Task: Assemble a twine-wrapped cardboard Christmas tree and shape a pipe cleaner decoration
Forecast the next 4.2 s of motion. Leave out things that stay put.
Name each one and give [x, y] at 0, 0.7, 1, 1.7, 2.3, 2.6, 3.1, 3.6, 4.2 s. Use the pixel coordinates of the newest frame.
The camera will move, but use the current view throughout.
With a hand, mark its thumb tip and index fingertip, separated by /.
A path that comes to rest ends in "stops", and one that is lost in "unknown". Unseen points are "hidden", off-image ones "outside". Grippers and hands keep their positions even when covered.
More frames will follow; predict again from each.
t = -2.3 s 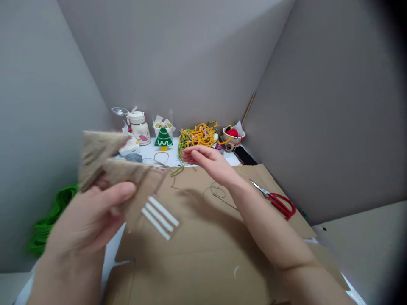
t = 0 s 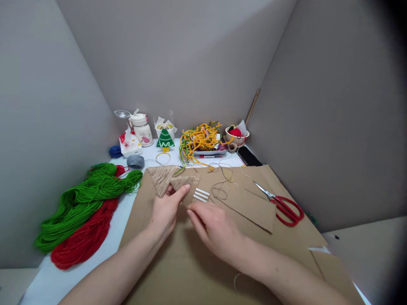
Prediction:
twine-wrapped cardboard tree: [179, 185] [192, 195] [192, 196] [177, 185] [180, 185] [184, 189] [189, 191] [191, 194] [182, 186]
left hand: [189, 186]/[181, 175] [200, 197]/[194, 178] [201, 199]/[197, 183] [186, 184]/[180, 176] [190, 188]/[184, 177] [195, 191]/[190, 180] [198, 193]/[192, 177] [199, 196]/[194, 178] [189, 187]/[183, 179]
right hand: [193, 214]/[190, 217] [221, 184]/[220, 189] [216, 185]/[215, 189] [190, 206]/[185, 212] [191, 217]/[191, 224] [205, 194]/[203, 197] [218, 182]/[216, 186] [216, 183]/[216, 186] [193, 204]/[185, 203]

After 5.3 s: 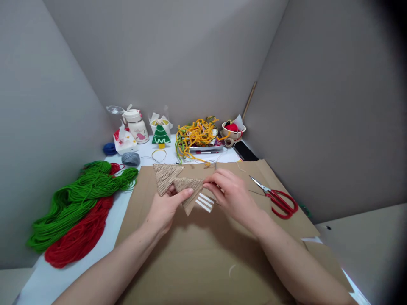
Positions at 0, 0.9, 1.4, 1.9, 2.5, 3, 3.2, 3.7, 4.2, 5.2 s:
twine-wrapped cardboard tree: [182, 186] [185, 190] [183, 188] [171, 179] [163, 176] [163, 175] [166, 177] [181, 184] [189, 193] [165, 177]
left hand: [192, 189]/[187, 173] [195, 194]/[193, 178] [192, 190]/[190, 178] [183, 179]/[174, 167] [178, 175]/[166, 164] [177, 174]/[165, 162] [180, 177]/[171, 167] [192, 187]/[185, 170] [199, 197]/[193, 175] [179, 177]/[167, 165]
right hand: [208, 185]/[206, 188] [206, 181]/[206, 183] [201, 180]/[199, 184] [189, 199]/[184, 199] [185, 207]/[185, 207] [188, 209]/[187, 211] [186, 210]/[185, 210] [207, 186]/[206, 188] [214, 180]/[212, 183] [182, 218]/[182, 220]

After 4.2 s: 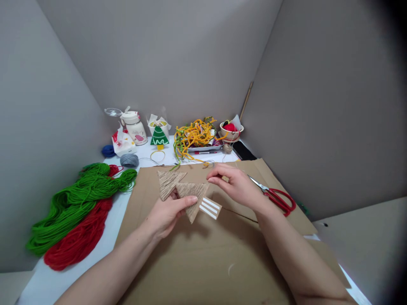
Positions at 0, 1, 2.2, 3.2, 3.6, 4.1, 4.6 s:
twine-wrapped cardboard tree: [186, 193] [163, 178] [186, 193] [186, 193] [169, 180] [158, 176] [146, 173]
left hand: [197, 197]/[191, 175] [176, 177]/[164, 166] [196, 198]/[192, 178] [200, 201]/[198, 193] [183, 187]/[181, 184] [170, 184]/[169, 179] [159, 178]/[157, 176]
right hand: [211, 179]/[210, 183] [180, 218]/[180, 220] [212, 183]/[211, 187] [209, 187]/[209, 190] [233, 159]/[229, 157] [228, 154]/[228, 156] [236, 139]/[235, 144]

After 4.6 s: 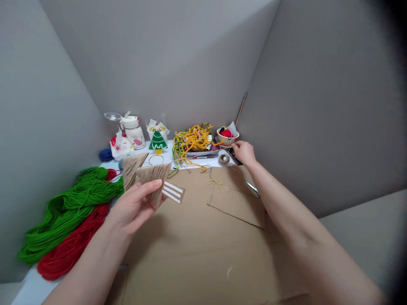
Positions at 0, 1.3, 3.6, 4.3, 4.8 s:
twine-wrapped cardboard tree: [149, 177] [150, 179] [141, 170] [148, 173] [154, 175]
roll of jute twine: [224, 158] hidden [246, 161] stops
thin yellow string scrap: [218, 184] [218, 184] [295, 281] [229, 273] [242, 255]
left hand: [161, 182]/[160, 180] [161, 183]/[160, 179] [153, 174]/[151, 164] [160, 176]/[158, 172] [166, 179]/[164, 173]
right hand: [232, 145]/[231, 149] [237, 164]/[233, 154] [328, 279]/[324, 280] [236, 268]/[232, 276] unknown

